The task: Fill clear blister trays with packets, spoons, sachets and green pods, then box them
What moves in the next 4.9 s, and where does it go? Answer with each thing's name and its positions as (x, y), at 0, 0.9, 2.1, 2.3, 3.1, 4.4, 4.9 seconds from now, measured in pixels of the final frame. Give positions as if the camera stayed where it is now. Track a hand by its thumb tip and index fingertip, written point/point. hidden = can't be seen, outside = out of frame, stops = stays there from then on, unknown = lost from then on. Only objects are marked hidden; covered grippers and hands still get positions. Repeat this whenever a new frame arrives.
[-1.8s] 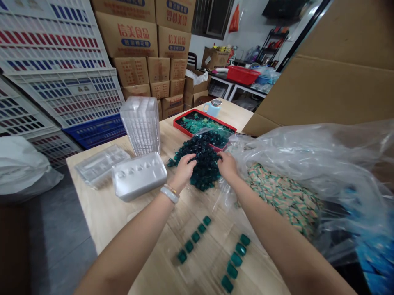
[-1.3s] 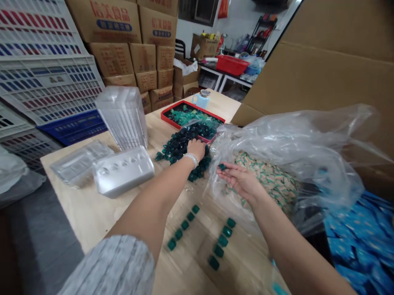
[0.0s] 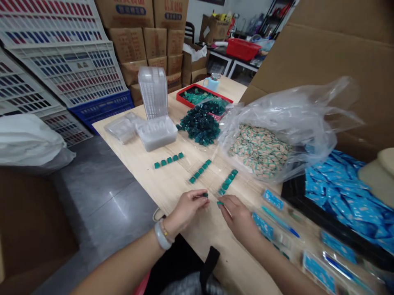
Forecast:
green square pod: (220, 204) (210, 215) stops
green square pod: (205, 195) (217, 192) (204, 217) (206, 218) (201, 214) stops
left hand: (209, 200)/(209, 193) (219, 194)/(217, 192) (197, 222)/(199, 219) (197, 223)/(198, 219) (190, 218)/(193, 216) (190, 132)/(190, 128) (191, 117)/(193, 118)
right hand: (221, 206)/(214, 203) (219, 199)/(218, 202) (207, 219)/(205, 220) (208, 218)/(206, 213) unknown

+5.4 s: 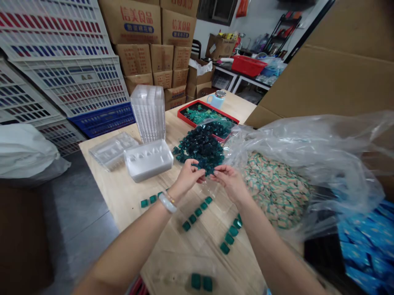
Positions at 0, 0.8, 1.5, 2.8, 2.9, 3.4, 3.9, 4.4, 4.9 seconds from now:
clear blister tray with green pods: (188, 277) (188, 277) (188, 277) (180, 283) (181, 279) (186, 281) stops
green square pod: (212, 173) (203, 229) (191, 283) hidden hidden (187, 281) stops
green square pod: (198, 167) (199, 231) hidden (176, 286) (175, 279) stops
green square pod: hidden hidden hidden hidden hidden hidden hidden (206, 155) (207, 144)
left hand: (206, 168)/(204, 164) (204, 248)/(204, 238) (181, 275)/(174, 294) (164, 269)/(162, 250) (162, 262)/(158, 255) (195, 146)/(195, 139) (194, 152)/(198, 151) (210, 154)/(208, 157) (208, 147)/(212, 147)
right hand: (214, 172)/(217, 169) (203, 238)/(205, 237) outside/(185, 290) (175, 293)/(173, 289) (174, 291)/(173, 287) (189, 266)/(188, 259) (208, 153)/(204, 152) (209, 155)/(206, 152) (210, 143)/(206, 142)

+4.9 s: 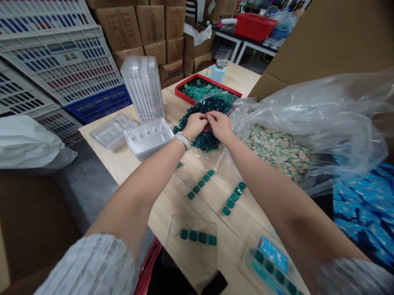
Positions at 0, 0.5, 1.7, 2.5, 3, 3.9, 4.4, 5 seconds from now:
clear blister tray with green pods: (234, 198) (234, 198) (236, 201) (233, 208) (269, 279) (304, 242) stops
green square pod: (206, 118) (189, 204) hidden hidden hidden hidden hidden (177, 231)
left hand: (208, 121)/(212, 120) (184, 209)/(187, 209) (226, 207)/(230, 204) (240, 211)/(241, 206) outside/(288, 267) (303, 221)/(298, 212) (221, 205)/(215, 187) (212, 216)/(212, 182)
right hand: (210, 117)/(205, 117) (188, 214)/(186, 209) (239, 233)/(233, 232) (246, 251)/(242, 242) outside/(349, 294) (342, 265)/(336, 257) (272, 219)/(262, 208) (232, 192)/(227, 188)

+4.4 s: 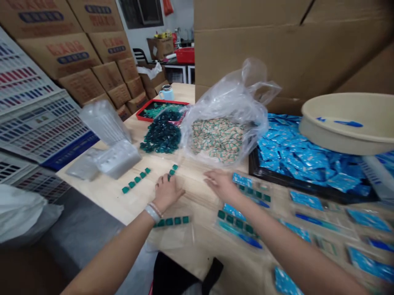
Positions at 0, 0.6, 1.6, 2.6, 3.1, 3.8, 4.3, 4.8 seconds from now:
clear blister tray with green pods: (171, 175) (170, 175) outside hidden hidden outside stops
clear blister tray with green pods: (137, 180) (137, 180) (137, 180) (137, 180) (153, 186) (194, 193) (388, 288) (381, 284)
left hand: (183, 188)/(176, 177) (176, 198)/(172, 174) outside (142, 199)/(137, 189) (141, 209)/(143, 197) (173, 205)/(172, 197) (363, 256)/(357, 248) (355, 260)/(343, 242)
right hand: (215, 181)/(210, 178) (189, 175)/(187, 175) outside (175, 204)/(167, 189) (171, 185)/(168, 187) (219, 198)/(220, 198) outside outside

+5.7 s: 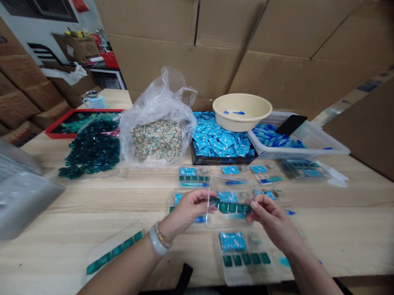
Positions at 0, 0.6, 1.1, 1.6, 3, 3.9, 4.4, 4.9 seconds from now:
clear blister tray with green pods: (231, 207) (229, 204) (242, 200) (233, 206) stops
clear blister tray with green pods: (116, 252) (116, 252) (116, 252) (116, 252) (238, 176) (239, 174) (193, 175) (169, 208)
clear tray with blue packet and spoon: (235, 174) (235, 174) (235, 174) (235, 174) (235, 174) (238, 173) (193, 175) (169, 204)
filled clear tray with packet, pods and spoon: (183, 203) (183, 203) (183, 203) (183, 203) (183, 203) (183, 203) (183, 203) (169, 219)
left hand: (217, 208)/(218, 197) (204, 203)/(208, 194) (228, 201)/(223, 188) (231, 210)/(236, 204) (227, 169)/(225, 165) (230, 172)/(220, 164) (187, 172)/(186, 172) (164, 200)/(163, 197)
right hand: (252, 203)/(255, 207) (251, 202)/(255, 207) (261, 197)/(266, 200) (257, 202)/(254, 207) (254, 169)/(253, 171) unknown

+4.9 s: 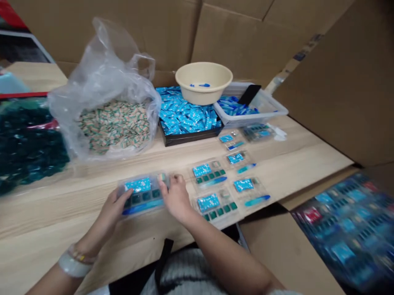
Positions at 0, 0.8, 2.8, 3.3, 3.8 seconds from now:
clear blister tray with green pods: (145, 195) (177, 172) hidden hidden hidden
clear tray with blue packet and spoon: (143, 192) (178, 166) hidden hidden hidden
filled clear tray with packet, pods and spoon: (145, 206) (183, 181) hidden hidden hidden
left hand: (134, 189)/(134, 187) (176, 162)/(174, 161) unknown
right hand: (160, 183)/(165, 180) (196, 152)/(194, 148) unknown

